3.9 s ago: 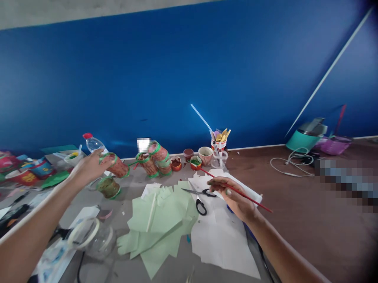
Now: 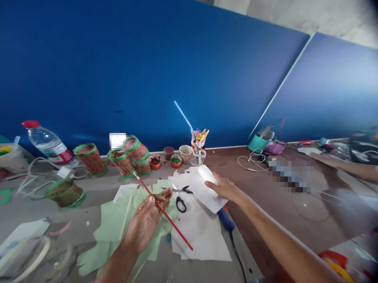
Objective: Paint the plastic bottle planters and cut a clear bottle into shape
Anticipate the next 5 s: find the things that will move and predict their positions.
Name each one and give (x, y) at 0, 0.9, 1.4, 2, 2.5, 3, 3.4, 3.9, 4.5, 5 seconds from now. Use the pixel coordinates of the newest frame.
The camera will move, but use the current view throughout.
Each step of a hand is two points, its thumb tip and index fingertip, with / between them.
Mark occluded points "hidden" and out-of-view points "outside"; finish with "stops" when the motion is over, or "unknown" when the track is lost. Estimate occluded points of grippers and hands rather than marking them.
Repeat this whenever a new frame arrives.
red paintbrush: (162, 210) (160, 210) (161, 209) (159, 206) (158, 205) (159, 207) (161, 212) (170, 219) (195, 203) (194, 194)
white paper roll: (210, 179) (220, 131) (177, 133) (159, 133) (154, 144) (150, 145) stops
left hand: (156, 195)/(162, 199) (154, 196)/(162, 200) (156, 196)/(164, 202) (157, 196)/(165, 204) (157, 196)/(164, 203) (156, 195)/(163, 202) (155, 197)/(163, 203) (162, 201)/(169, 206) (161, 211)/(169, 206) (150, 200)/(155, 197)
right hand: (208, 179)/(211, 171) (216, 138)/(216, 124) (172, 133)/(175, 128) (157, 138)/(160, 131) (154, 148)/(156, 143) (156, 147)/(160, 138) (171, 154)/(169, 146) (182, 233)/(167, 232) (197, 212)/(187, 211) (198, 205)/(189, 203)

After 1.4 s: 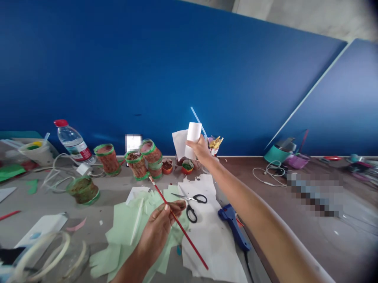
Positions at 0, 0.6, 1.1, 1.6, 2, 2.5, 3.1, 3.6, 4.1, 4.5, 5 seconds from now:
red paintbrush: (176, 219) (174, 215) (173, 214) (174, 216) (176, 223) (186, 232) (213, 218) (211, 207) (212, 204) (212, 202) (215, 204)
white paper roll: (193, 140) (174, 138) (167, 148) (163, 149) stops
left hand: (171, 204)/(179, 212) (172, 205)/(179, 214) (172, 204)/(179, 213) (171, 204)/(178, 211) (171, 205)/(179, 213) (179, 211)/(185, 218) (177, 222)/(185, 217) (165, 208)/(169, 205) (170, 205)/(170, 201) stops
right hand: (188, 140)/(191, 134) (171, 143)/(174, 136) (167, 153)/(168, 148) (168, 152)/(173, 142) (186, 161)/(184, 152) (197, 249)/(183, 247) (215, 228)/(205, 225) (214, 219)/(205, 217) (215, 213)/(206, 209) stops

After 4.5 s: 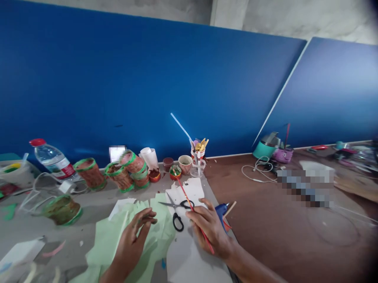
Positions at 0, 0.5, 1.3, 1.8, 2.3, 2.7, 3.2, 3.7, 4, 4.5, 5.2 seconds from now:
red paintbrush: (193, 210) (196, 212) (223, 198) (223, 193) (225, 189) (225, 183) (222, 178) (210, 192) (204, 195) (206, 207) (231, 180)
clear cut plastic bottle piece: (198, 167) (198, 167) (198, 167) (199, 168) (200, 168) (200, 168) (199, 170) (199, 213) (204, 224) (199, 241) (190, 249)
bunch of marker pens: (198, 164) (198, 164) (198, 164) (199, 163) (200, 162) (200, 161) (200, 164) (194, 206) (203, 218) (208, 226) (214, 205)
left hand: (152, 221)/(152, 213) (152, 221)/(151, 212) (193, 177)/(196, 169) unknown
right hand: (197, 221)/(186, 217) (199, 220)/(188, 217) (221, 205)/(215, 198) (221, 201)/(215, 190) (222, 198)/(217, 188) (220, 194)/(218, 183) (213, 192)/(214, 179) (207, 223)/(204, 189) (216, 238)/(199, 198) (204, 218)/(201, 214) (222, 182)/(222, 182)

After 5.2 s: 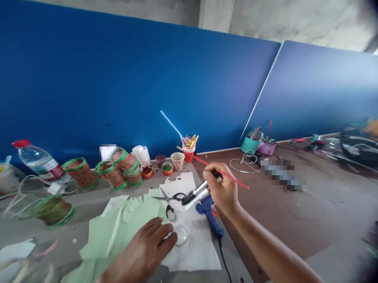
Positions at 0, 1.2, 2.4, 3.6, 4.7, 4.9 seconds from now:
red paintbrush: (213, 167) (204, 122) (216, 139) (203, 161) (179, 199) (177, 198)
clear cut plastic bottle piece: (179, 232) (173, 227) (170, 228) (172, 227) (167, 216) (167, 217)
bunch of marker pens: (200, 191) (190, 137) (200, 144) (183, 172) stops
left hand: (168, 240)/(177, 238) (162, 236)/(169, 231) (160, 233)/(169, 232) (157, 234)/(169, 232) (149, 221)/(147, 203) (146, 216)/(145, 200)
right hand: (206, 170)/(206, 170) (196, 126)/(196, 126) (209, 145)/(211, 139) (197, 171)/(197, 163) (172, 223)/(173, 199) (177, 220)/(174, 199)

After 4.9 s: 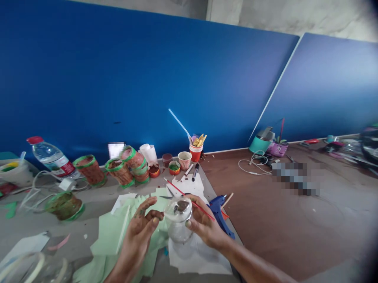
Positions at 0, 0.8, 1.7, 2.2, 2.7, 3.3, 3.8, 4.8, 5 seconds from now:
red paintbrush: (189, 199) (192, 196) (203, 182) (191, 177) (186, 179) (188, 178) (188, 178) (189, 159) (184, 154)
clear cut plastic bottle piece: (179, 219) (167, 219) (161, 215) (158, 214) (158, 214) (156, 212) (156, 210) stops
left hand: (157, 216)/(155, 200) (164, 230)/(164, 205) (158, 222)/(159, 201) (156, 220)/(158, 200) (155, 220)/(158, 199) (154, 216)/(156, 199) stops
right hand: (190, 222)/(185, 200) (191, 225)/(187, 200) (198, 179)/(192, 175) (186, 174)/(182, 175) (180, 180)/(182, 172) (216, 208)/(213, 198) (221, 226)/(219, 204) (191, 155)/(189, 156) (186, 144)/(185, 149)

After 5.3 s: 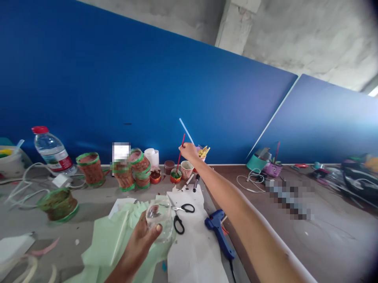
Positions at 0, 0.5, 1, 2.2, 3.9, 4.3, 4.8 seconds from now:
clear cut plastic bottle piece: (160, 220) (160, 219) (155, 214) (145, 211) (150, 215) (156, 213) (153, 210)
black-handled scissors: (177, 210) (177, 210) (177, 210) (183, 217) (181, 227) (178, 231) (176, 230)
left hand: (158, 220)/(158, 206) (159, 221)/(159, 207) (154, 217)/(158, 206) (143, 210)/(150, 207) (140, 208)/(148, 209) (152, 214)/(157, 208) (155, 213)/(154, 201)
right hand: (180, 147)/(180, 151) (186, 153)/(186, 155) (227, 219)/(222, 216) (189, 223)/(185, 218) (197, 231)/(173, 240) (191, 233)/(171, 245) (188, 238)/(169, 242)

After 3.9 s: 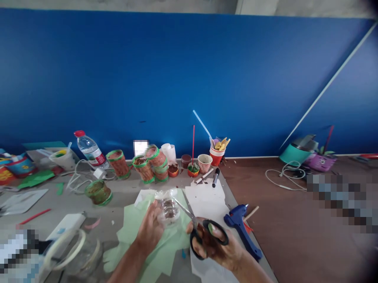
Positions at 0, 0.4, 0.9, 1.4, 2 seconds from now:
left hand: (158, 200)/(166, 201) (169, 206)/(174, 201) (172, 206)/(171, 194) (172, 204)/(170, 192) (168, 203)/(168, 194)
right hand: (212, 228)/(189, 233) (207, 230)/(187, 238) (203, 235)/(185, 234) stops

